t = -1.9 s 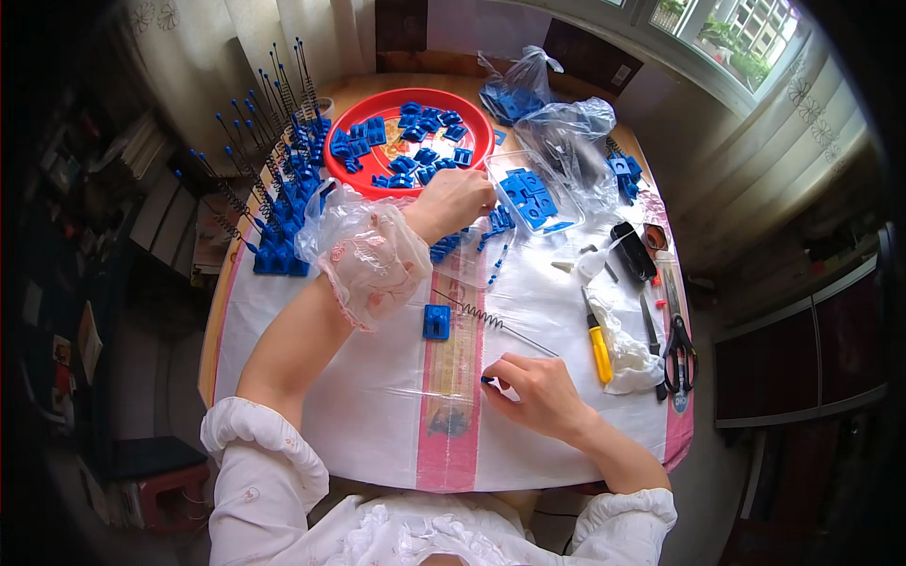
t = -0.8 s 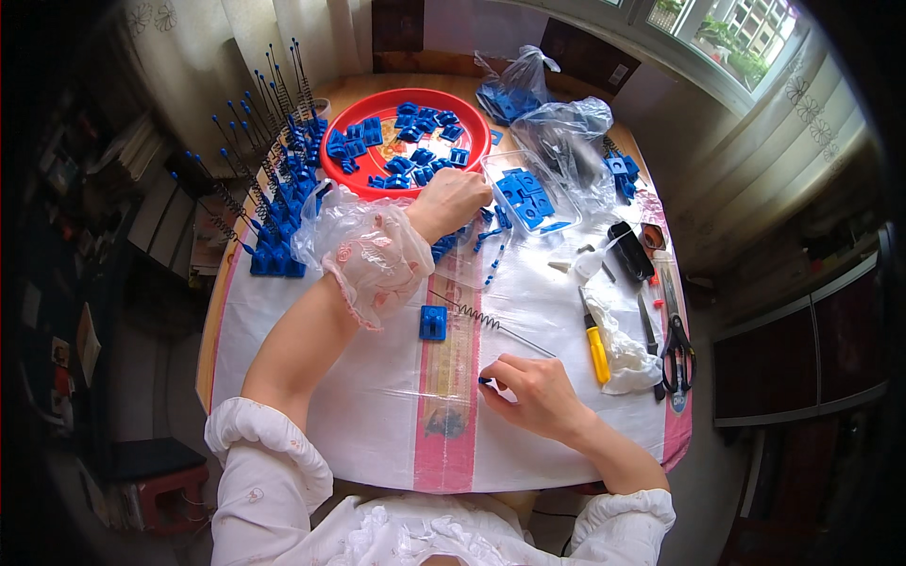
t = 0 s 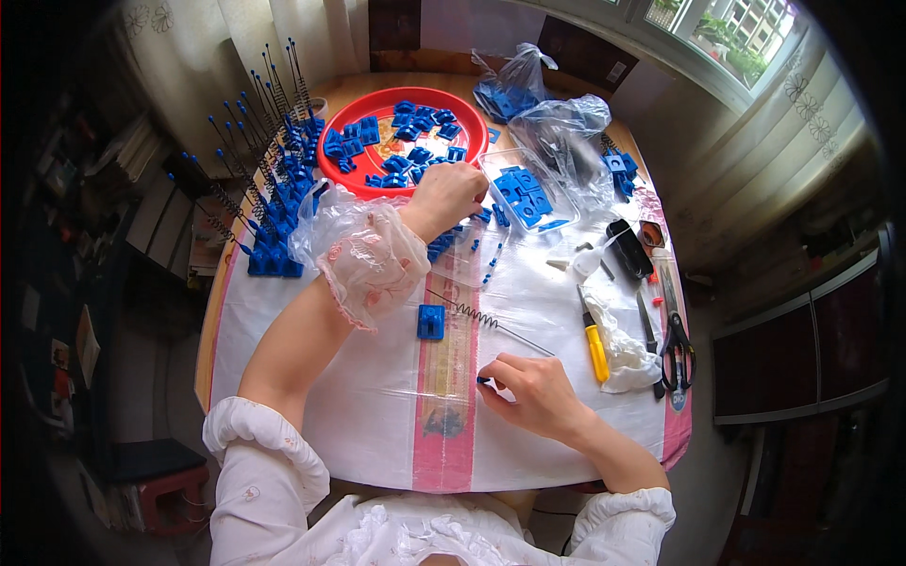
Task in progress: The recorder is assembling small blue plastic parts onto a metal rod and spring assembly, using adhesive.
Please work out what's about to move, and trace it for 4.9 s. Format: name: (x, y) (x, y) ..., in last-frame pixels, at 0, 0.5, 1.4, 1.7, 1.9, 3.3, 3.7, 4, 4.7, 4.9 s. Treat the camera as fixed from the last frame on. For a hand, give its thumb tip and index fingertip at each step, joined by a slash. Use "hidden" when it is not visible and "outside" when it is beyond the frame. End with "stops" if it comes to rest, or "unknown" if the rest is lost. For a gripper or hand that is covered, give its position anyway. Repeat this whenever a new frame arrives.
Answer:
small blue plastic cap: (481, 379) (482, 378) (480, 380) (481, 380) (482, 381) (474, 398) (472, 402) (469, 399) (455, 364) (450, 357)
left hand: (479, 206)/(476, 200) (468, 185)/(467, 184) (477, 208)/(476, 209) (477, 208)/(474, 207) (461, 258)/(446, 254) (464, 401)/(477, 394) (464, 405)/(469, 401) (461, 401)/(471, 398) (451, 371)/(469, 363) (448, 363)/(466, 354)
right hand: (489, 387)/(490, 381) (490, 386)/(490, 380) (487, 388)/(489, 381) (486, 387)/(488, 381) (487, 387)/(489, 382) (472, 401)/(471, 391) (471, 406)/(467, 396) (473, 405)/(469, 395) (481, 378)/(473, 365) (489, 363)/(484, 350)

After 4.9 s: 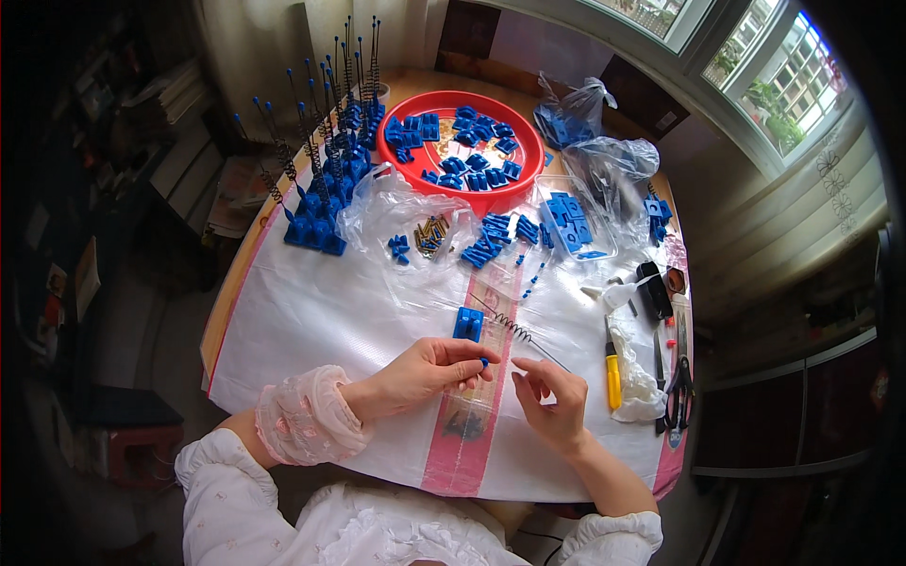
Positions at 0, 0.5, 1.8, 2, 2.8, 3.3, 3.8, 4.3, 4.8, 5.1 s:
metal rod with coil spring: (515, 328) (518, 330) (521, 338) (525, 340) (502, 355) (497, 351) (502, 339) (497, 346) (501, 327) (500, 349)
small blue plastic cap: (484, 362) (490, 373) (458, 312) (465, 315) (467, 348) (462, 347) (466, 343) (464, 350) (467, 335) (465, 351)
left hand: (482, 367)/(499, 361) (483, 379)/(501, 369) (457, 319)/(468, 303) (463, 323)/(469, 311) (463, 358)/(480, 341) (466, 356)/(473, 343) (465, 352)/(473, 335) (466, 358)/(472, 343) (463, 345)/(467, 334) (468, 360)/(476, 343)
right hand: (518, 375)/(518, 361) (537, 352)/(544, 340) (555, 351)/(558, 352) (558, 353)/(560, 352) (539, 362)/(538, 359) (543, 360)/(544, 350) (577, 344)/(579, 334) (555, 352)/(554, 345) (532, 369)/(530, 361) (545, 353)/(545, 344)

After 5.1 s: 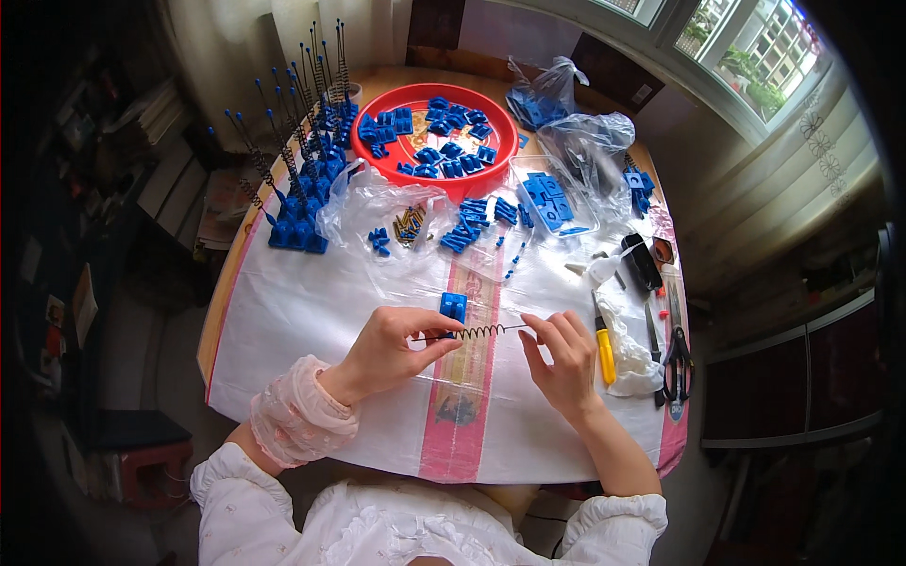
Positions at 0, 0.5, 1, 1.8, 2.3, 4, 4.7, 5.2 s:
metal rod with coil spring: (486, 331) (483, 333) (485, 335) (474, 350) (480, 341) (470, 356) (477, 337) (457, 343)
small blue plastic cap: (450, 335) (445, 334) (404, 329) hidden hidden (415, 316) hidden hidden
left hand: (453, 344)/(461, 327) (449, 342)/(452, 328) (408, 340)/(410, 329) (429, 315)/(426, 306) (458, 363)/(461, 338) (414, 322)/(414, 305) (447, 339)/(467, 319) (414, 292)/(437, 312)
right hand: (532, 332)/(531, 322) (530, 333)/(533, 332) (531, 333)/(532, 333) (517, 345)/(519, 343) (522, 341)/(524, 339) (512, 350)/(516, 347) (512, 347)/(515, 344) (518, 326)/(519, 320)

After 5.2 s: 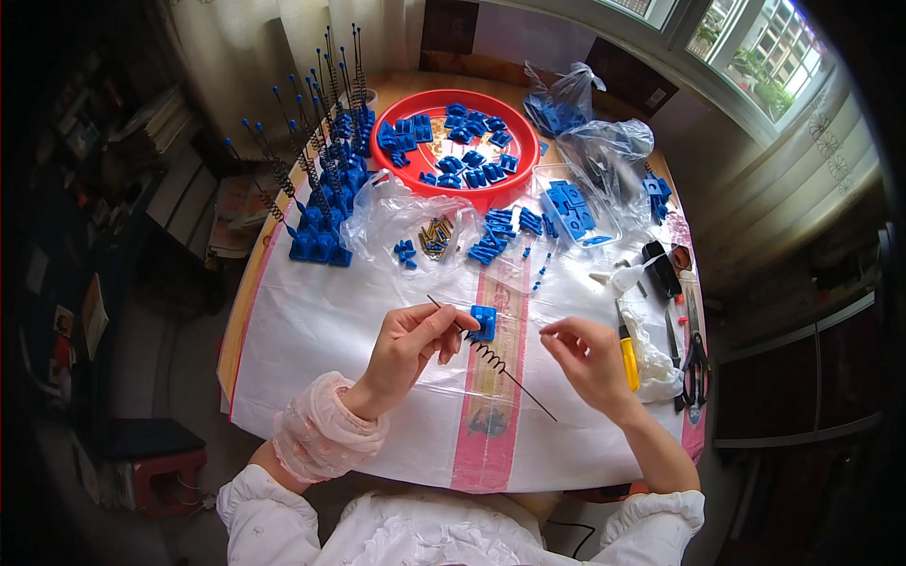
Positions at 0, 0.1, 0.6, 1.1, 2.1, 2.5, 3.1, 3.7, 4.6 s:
left hand: (448, 307)/(471, 327) (447, 308)/(470, 328) (449, 303)/(470, 325) (448, 301)/(470, 322) (446, 300)/(468, 318) (444, 298)/(468, 317) (459, 323)/(484, 339) (463, 324)/(485, 343) (479, 337)/(493, 334)
right hand: (547, 337)/(548, 331) (542, 310)/(545, 307) (496, 235)/(508, 237) (497, 237)/(501, 236) (499, 237)/(499, 232) (504, 234)/(505, 230) (532, 376)/(525, 371) (531, 383)/(524, 377) (528, 397)/(526, 400)

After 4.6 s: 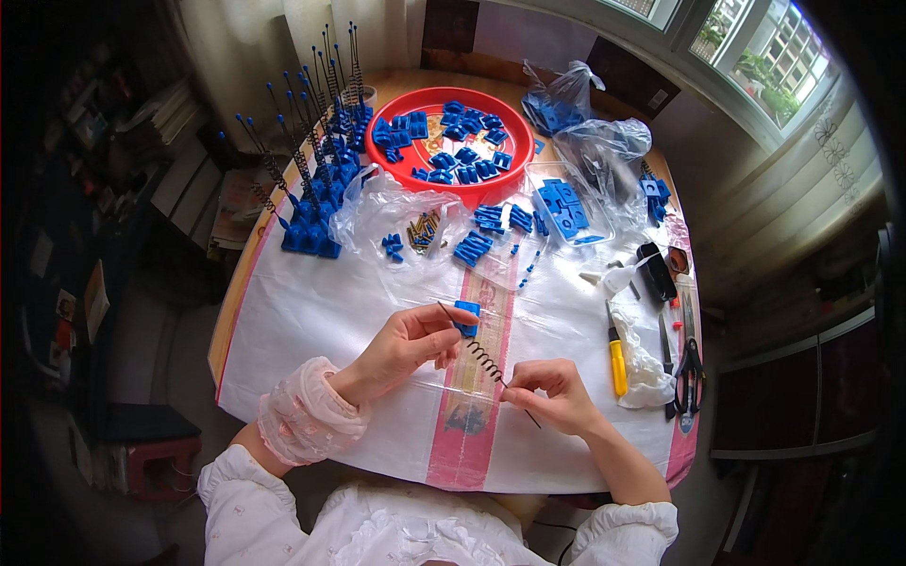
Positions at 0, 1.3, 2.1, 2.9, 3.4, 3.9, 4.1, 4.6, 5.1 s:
metal rod with coil spring: (487, 362) (485, 365) (485, 369) (483, 367) (482, 365) (468, 355) (456, 335) (452, 333) (397, 282)
right hand: (507, 396)/(507, 399) (505, 396)/(508, 404) (505, 400)/(501, 405) (504, 402)/(498, 405) (504, 400)/(497, 402) (504, 397)/(493, 400) (506, 386)/(495, 392) (504, 388)/(498, 392) (631, 286)/(651, 277)

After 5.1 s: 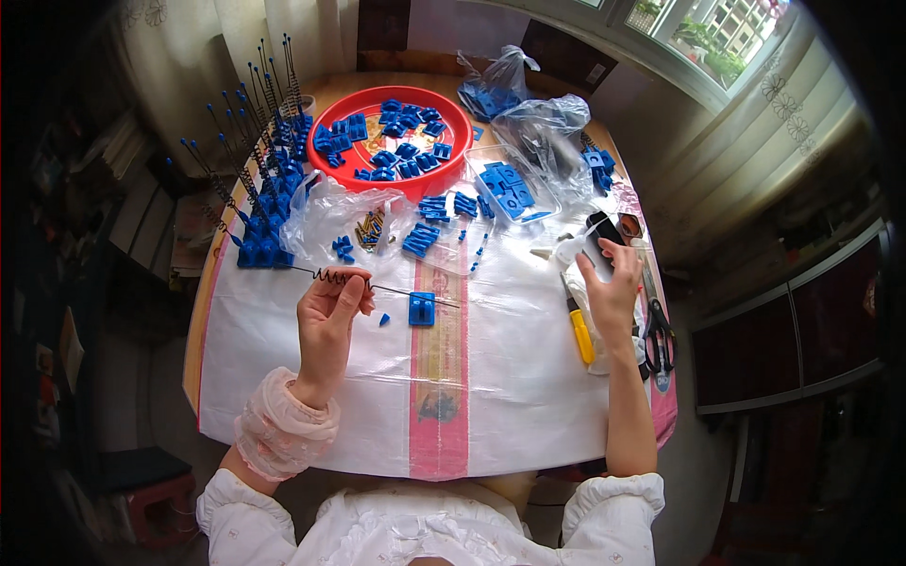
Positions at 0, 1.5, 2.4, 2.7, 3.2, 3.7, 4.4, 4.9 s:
metal rod with coil spring: (348, 282) (334, 289) (354, 295) stops
white glue bottle: (573, 253) (573, 297) (578, 294) stops
left hand: (356, 281)/(366, 277) (356, 285)/(356, 282) (370, 293)/(372, 289) stops
right hand: (583, 256)/(603, 244) (584, 291)/(568, 294) (592, 280)/(580, 297) (592, 280)/(586, 301) stops

